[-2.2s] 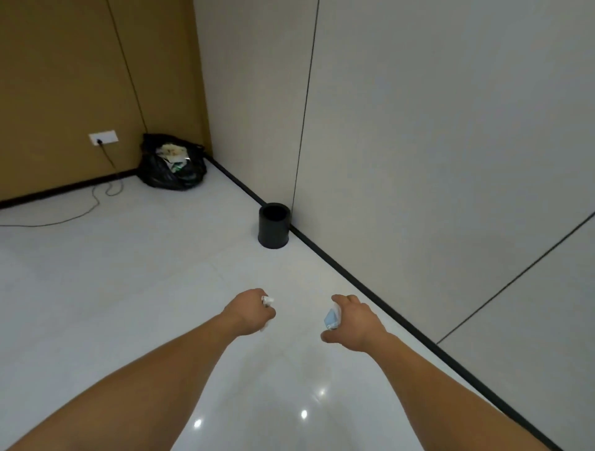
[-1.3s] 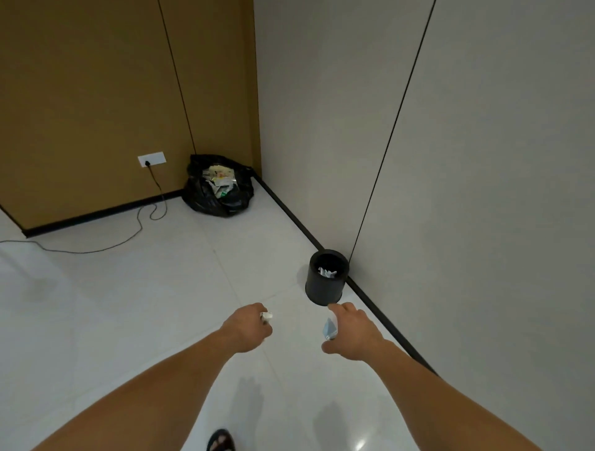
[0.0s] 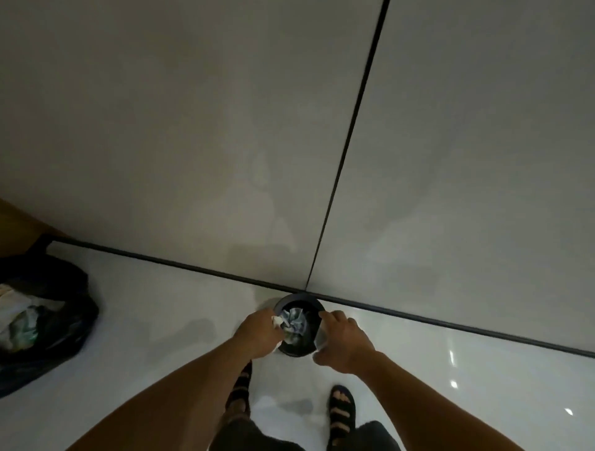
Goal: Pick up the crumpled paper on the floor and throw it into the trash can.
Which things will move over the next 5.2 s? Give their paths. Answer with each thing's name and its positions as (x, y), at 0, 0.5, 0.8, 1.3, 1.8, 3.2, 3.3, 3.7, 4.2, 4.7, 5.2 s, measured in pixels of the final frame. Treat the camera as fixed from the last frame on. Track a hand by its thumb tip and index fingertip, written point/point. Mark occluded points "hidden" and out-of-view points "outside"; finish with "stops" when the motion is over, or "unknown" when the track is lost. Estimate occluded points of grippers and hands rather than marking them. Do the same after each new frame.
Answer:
small white crumpled paper: (278, 322) (292, 312) (293, 319) hidden hidden hidden hidden hidden hidden hidden hidden
crumpled blue and white paper cup: (321, 338) (303, 329) (307, 327) hidden hidden hidden hidden hidden hidden hidden hidden
left hand: (281, 328)/(275, 322) (293, 315)/(292, 312) (294, 323)/(291, 313) (313, 320)/(309, 310) (387, 368)/(381, 335) outside outside unknown
right hand: (311, 359)/(318, 313) (292, 335)/(311, 313) (297, 337)/(317, 316) (334, 350)/(354, 334) (406, 440)/(448, 422) unknown

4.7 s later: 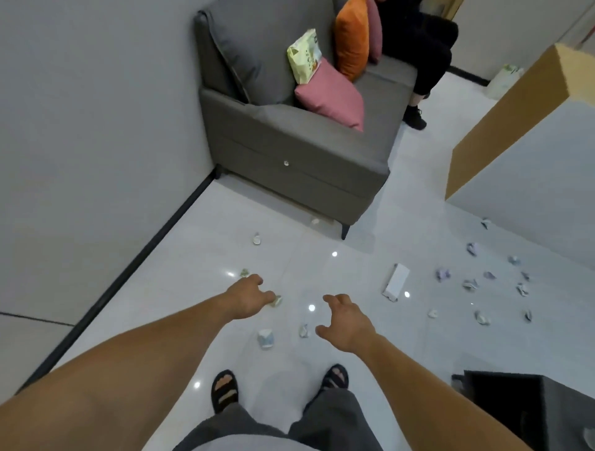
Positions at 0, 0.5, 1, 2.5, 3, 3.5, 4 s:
crumpled mostly white paper cup: (304, 331) (304, 331) (302, 333) (230, 382) outside outside hidden
crushed light blue paper cup: (266, 338) (266, 338) (266, 338) (256, 343) (229, 366) outside outside
left hand: (273, 293)/(260, 278) (290, 315)/(278, 317) (285, 345)/(277, 348) (232, 376)/(227, 380) (195, 446)/outside outside unknown
right hand: (317, 325)/(326, 294) (317, 309)/(311, 292) (306, 340)/(300, 328) (259, 351)/(247, 338) (238, 378)/(210, 364) outside outside

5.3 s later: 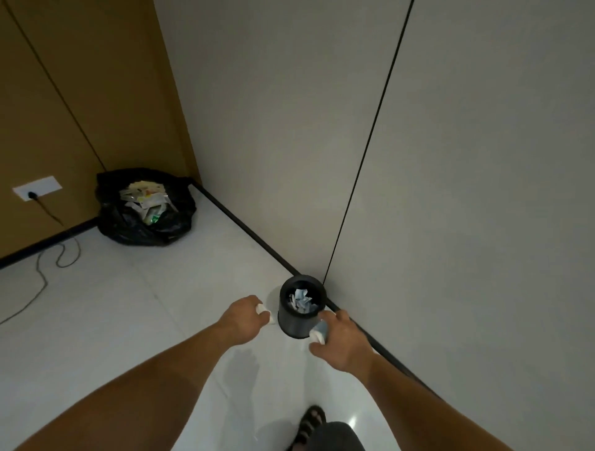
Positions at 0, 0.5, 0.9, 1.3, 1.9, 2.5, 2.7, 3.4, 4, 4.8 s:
crumpled mostly white paper cup: (263, 312) (291, 260) (299, 273) hidden hidden hidden hidden hidden hidden hidden
crushed light blue paper cup: (319, 332) (319, 274) (310, 283) hidden hidden hidden hidden hidden hidden hidden
left hand: (266, 311)/(260, 306) (293, 257)/(286, 258) (300, 272)/(295, 274) (285, 269)/(278, 268) (335, 251)/(332, 249) outside outside outside unknown
right hand: (310, 344)/(320, 311) (313, 278)/(320, 264) (304, 286)/(314, 276) (301, 282)/(315, 277) (344, 279)/(371, 280) outside outside unknown

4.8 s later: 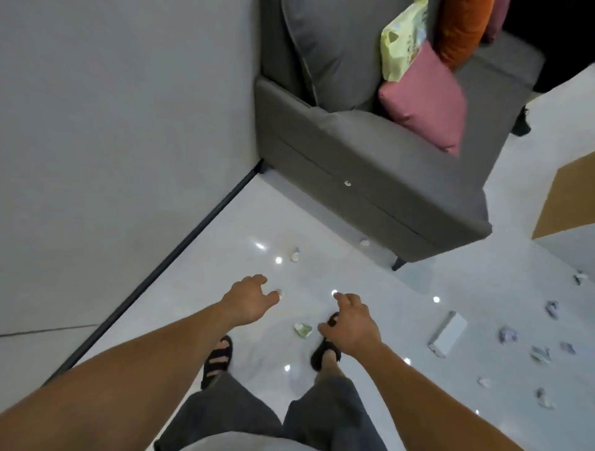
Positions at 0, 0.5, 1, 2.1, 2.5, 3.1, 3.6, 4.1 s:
flattened green and white paper cup: (303, 329) (303, 329) (298, 330) (247, 335) (195, 344) outside outside hidden
crumpled green and white paper cup: (278, 292) (278, 292) (278, 292) (272, 313) (230, 314) outside outside outside
left hand: (279, 292)/(264, 277) (294, 310)/(285, 306) (281, 333)/(275, 332) (241, 333)/(241, 333) (183, 341)/(184, 343) outside outside unknown
right hand: (320, 322)/(336, 290) (307, 319)/(313, 299) (298, 339)/(303, 325) (270, 320)/(266, 304) (227, 324)/(214, 303) outside outside unknown

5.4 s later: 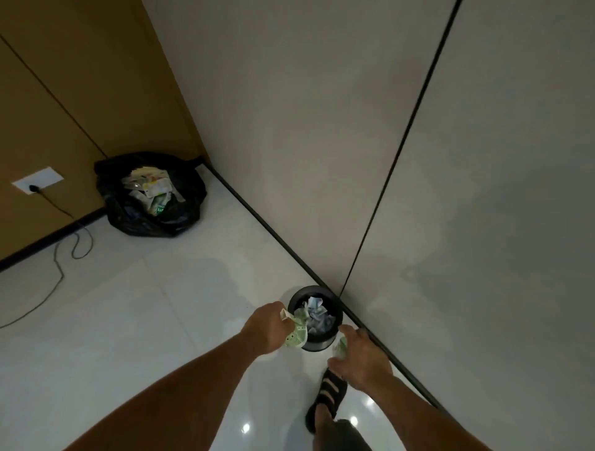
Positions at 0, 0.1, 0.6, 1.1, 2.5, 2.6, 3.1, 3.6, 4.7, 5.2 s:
flattened green and white paper cup: (296, 330) (298, 318) (310, 309) (302, 291) hidden hidden hidden hidden hidden hidden
crumpled green and white paper cup: (340, 347) (339, 336) (323, 317) hidden hidden hidden hidden hidden hidden hidden
left hand: (289, 320)/(284, 319) (292, 308)/(288, 309) (307, 304)/(304, 305) (295, 294)/(290, 289) unknown
right hand: (329, 359)/(338, 324) (330, 344)/(337, 317) (316, 318)/(325, 308) (326, 316)/(343, 308) unknown

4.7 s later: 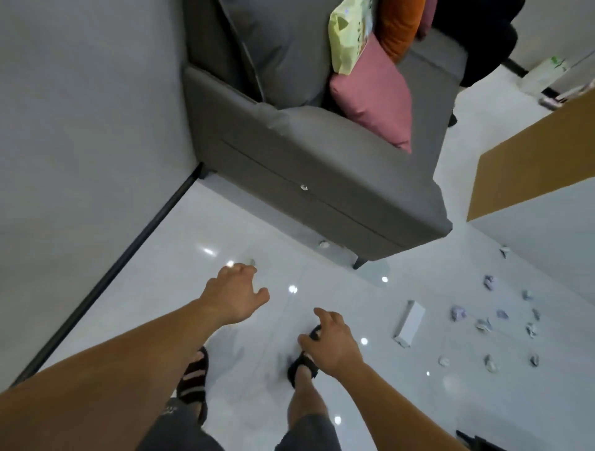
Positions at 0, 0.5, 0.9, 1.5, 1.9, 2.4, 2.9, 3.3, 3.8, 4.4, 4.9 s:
small white paper wad: (324, 245) (324, 245) (323, 243) (274, 267) (238, 286) (211, 309) (141, 334) outside hidden hidden hidden
crumpled white and blue paper cup: (252, 263) (252, 263) (252, 263) (252, 263) (253, 269) (253, 289) (196, 304) (152, 406) outside hidden hidden
left hand: (266, 287)/(253, 265) (282, 266)/(274, 256) (287, 273)/(281, 264) (277, 279)/(273, 262) (241, 287)/(238, 280) (213, 310)/(210, 301) (147, 332)/(138, 322) outside unknown
right hand: (302, 333)/(316, 305) (304, 275)/(310, 262) (314, 252)/(318, 239) (269, 273)/(274, 267) (255, 274)/(254, 262) (250, 294)/(247, 281) (190, 314)/(173, 293) outside/(108, 428) outside unknown

